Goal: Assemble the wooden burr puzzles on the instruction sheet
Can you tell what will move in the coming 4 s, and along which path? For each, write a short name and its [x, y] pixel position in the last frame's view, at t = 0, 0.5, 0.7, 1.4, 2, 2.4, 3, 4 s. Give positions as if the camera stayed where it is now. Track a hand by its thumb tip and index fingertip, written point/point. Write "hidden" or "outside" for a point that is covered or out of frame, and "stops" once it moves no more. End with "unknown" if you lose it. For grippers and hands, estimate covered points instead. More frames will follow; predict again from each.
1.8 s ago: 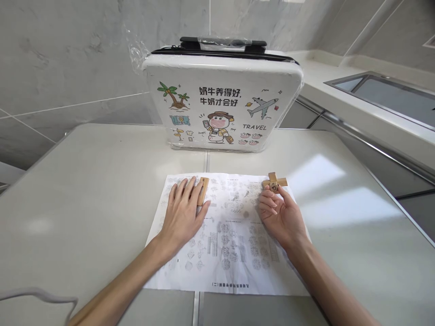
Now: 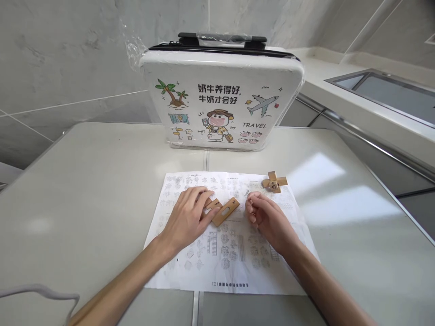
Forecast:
flat wooden piece with closed slot: [226, 212] [225, 216] [224, 217] [229, 214] [231, 215] [232, 215] [243, 209] [229, 226]
flat notched wooden piece: [215, 206] [215, 211] [215, 211] [216, 211] [215, 213] [215, 213] [226, 221] [223, 227]
flat notched wooden piece: [207, 203] [205, 204] [205, 204] [207, 205] [207, 203] [207, 202] [217, 210] hidden
left hand: [217, 208]/[216, 196] [213, 203]/[206, 202] [214, 203]/[205, 206] [213, 205]/[209, 209] [211, 201]/[210, 205] [210, 200]/[210, 203] [228, 224]/[231, 225] [216, 206]/[228, 217]
right hand: [251, 196]/[251, 205] [237, 208]/[238, 216] [232, 217]/[231, 221] [226, 226]/[225, 206] [224, 228]/[227, 202] [226, 231]/[224, 203] [253, 224]/[237, 195] [234, 264]/[225, 208]

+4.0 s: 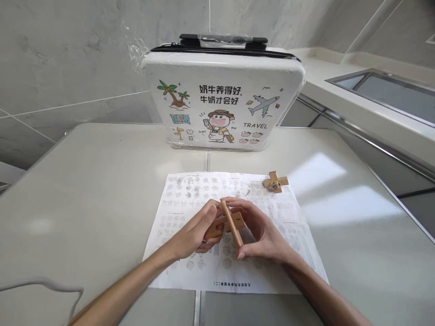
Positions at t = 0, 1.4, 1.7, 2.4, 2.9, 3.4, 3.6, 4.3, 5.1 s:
flat wooden piece with closed slot: [232, 225] [243, 205] [243, 206] [242, 206] [242, 206] [240, 208] [239, 210] [237, 213] [237, 217]
flat notched wooden piece: [224, 226] [210, 217] [212, 217] [214, 218] [216, 213] [220, 213] [221, 217] [224, 221] [224, 221]
left hand: [218, 205]/[230, 217] [200, 193]/[199, 196] [217, 208]/[206, 210] [219, 223]/[206, 221] [220, 219]/[216, 212] [223, 216]/[222, 215] [225, 215]/[224, 218] [229, 216]/[223, 229] [229, 215]/[224, 229]
right hand: [235, 263]/[227, 207] [248, 221]/[241, 194] [248, 219]/[241, 193] [245, 220]/[240, 194] [246, 221]/[240, 195] [243, 224]/[238, 196] [241, 228]/[237, 198] [238, 239]/[237, 201] [239, 248]/[235, 204]

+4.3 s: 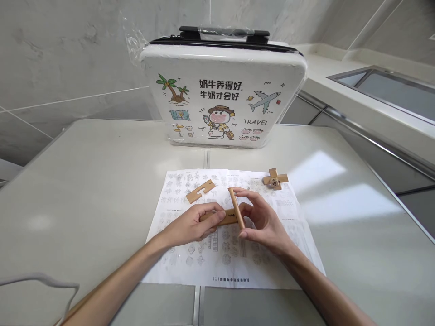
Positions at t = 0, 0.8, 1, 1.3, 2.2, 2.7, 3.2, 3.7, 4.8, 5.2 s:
flat wooden piece with closed slot: [237, 209] [236, 214] [239, 214] [239, 213] [238, 214] [240, 207] [238, 210] [231, 213] [192, 178] [216, 196]
flat notched wooden piece: [223, 217] [223, 217] [225, 217] [227, 217] [226, 217] [226, 215] [226, 213] [233, 213] [196, 172] [223, 190]
flat notched wooden piece: [200, 191] [200, 191] [200, 191] [200, 191] [200, 191] [200, 191] [200, 191] [200, 191] [203, 188] [221, 216]
left hand: [228, 212]/[222, 226] [228, 211]/[223, 225] [227, 210]/[222, 226] [227, 210]/[221, 225] [226, 210]/[218, 226] [226, 206]/[220, 224] [224, 207]/[217, 223] [228, 208]/[219, 222] [190, 178]/[193, 195] [212, 194]/[214, 209]
right hand: [237, 235]/[236, 198] [238, 244]/[235, 201] [243, 247]/[236, 199] [247, 244]/[236, 198] [243, 247]/[235, 197] [245, 232]/[237, 193] [241, 237]/[236, 196] [230, 243]/[234, 198] [226, 231]/[233, 195] [229, 217]/[227, 204]

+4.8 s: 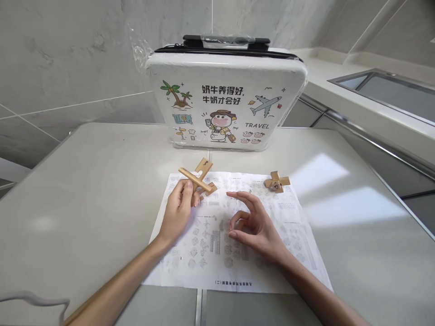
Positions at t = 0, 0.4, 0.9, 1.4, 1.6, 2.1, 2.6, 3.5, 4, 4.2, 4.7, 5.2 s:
flat wooden piece with closed slot: [195, 180] [219, 198] [216, 193] [218, 195] [218, 196] [218, 201] [218, 215] [222, 224] [231, 222] [247, 187] [257, 180] [255, 175]
flat notched wooden piece: [199, 175] [226, 193] [222, 186] [225, 191] [226, 193] [227, 205] [222, 233] [221, 243] [228, 233] [250, 187] [260, 180] [258, 176]
flat notched wooden piece: [206, 191] [224, 218] [228, 219] [249, 190] [251, 189] [261, 184] [240, 211] [219, 230] [229, 219] [249, 193] [258, 184] [256, 178]
left hand: [193, 181]/[196, 197] [215, 196]/[217, 212] [214, 195]/[216, 207] [215, 196]/[218, 205] [215, 198]/[218, 206] [214, 198]/[215, 206] [221, 203]/[222, 219] [222, 207]/[232, 210] unknown
right hand: [228, 233]/[235, 197] [231, 219]/[230, 206] [222, 229]/[226, 202] [253, 199]/[252, 182] [254, 197]/[252, 189] [260, 193]/[257, 194] [250, 206]/[241, 209] [231, 222]/[228, 222] [240, 224]/[240, 242] [251, 198]/[249, 207] [259, 190]/[256, 188] [246, 198]/[243, 201]

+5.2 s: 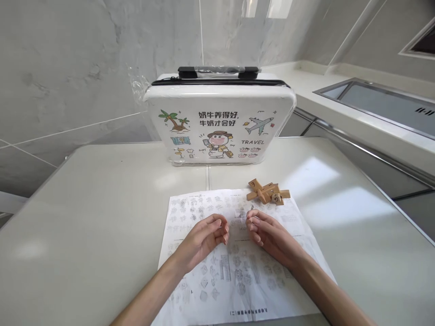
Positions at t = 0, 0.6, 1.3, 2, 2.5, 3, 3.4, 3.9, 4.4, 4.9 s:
small chunky wooden burr puzzle: [277, 196] [277, 196] [277, 196] [277, 196] [277, 196] [277, 194] [285, 194] [219, 235] [214, 240] [217, 235]
left hand: [223, 221]/[228, 227] [217, 214]/[222, 221] [208, 209]/[214, 215] [206, 209]/[212, 216] [207, 208]/[212, 215] [207, 211]/[212, 219] [209, 213]/[214, 220] [213, 240]/[236, 227] [216, 249]/[233, 222] [233, 262]/[229, 220]
right hand: [251, 218]/[248, 219] [248, 217]/[243, 224] [249, 213]/[244, 221] [248, 214]/[244, 220] [254, 212]/[251, 220] [276, 198]/[274, 198] [284, 196]/[285, 198] [223, 243]/[222, 261] [211, 253]/[217, 269] [221, 244]/[222, 244]

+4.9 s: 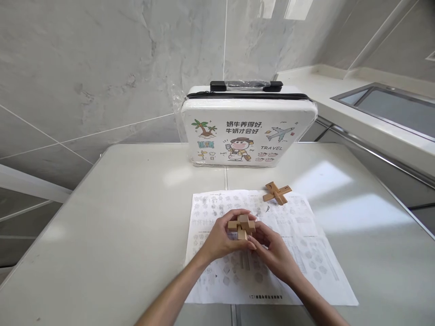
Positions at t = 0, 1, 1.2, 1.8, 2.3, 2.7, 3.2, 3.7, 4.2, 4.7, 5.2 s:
small chunky wooden burr puzzle: [242, 226] [247, 223] [250, 223] [251, 225] [246, 229] [228, 212] [213, 209] [209, 208] [205, 207] stops
left hand: [258, 248]/[251, 214] [256, 241]/[250, 216] [254, 235]/[246, 213] [257, 247]/[252, 211] [254, 239]/[252, 216] [233, 216]/[232, 200] [224, 208]/[217, 200] [223, 209]/[224, 198] [243, 223]/[250, 220] [270, 213]/[269, 207] [260, 207]/[261, 203]
right hand: [245, 234]/[243, 234] [261, 227]/[258, 221] [267, 223]/[265, 218] [269, 233]/[275, 235] [263, 244]/[260, 245] [263, 243]/[259, 245] [261, 243]/[259, 246] [283, 206]/[276, 208] [278, 194]/[277, 196] [278, 197]/[276, 200] [276, 200]/[276, 209]

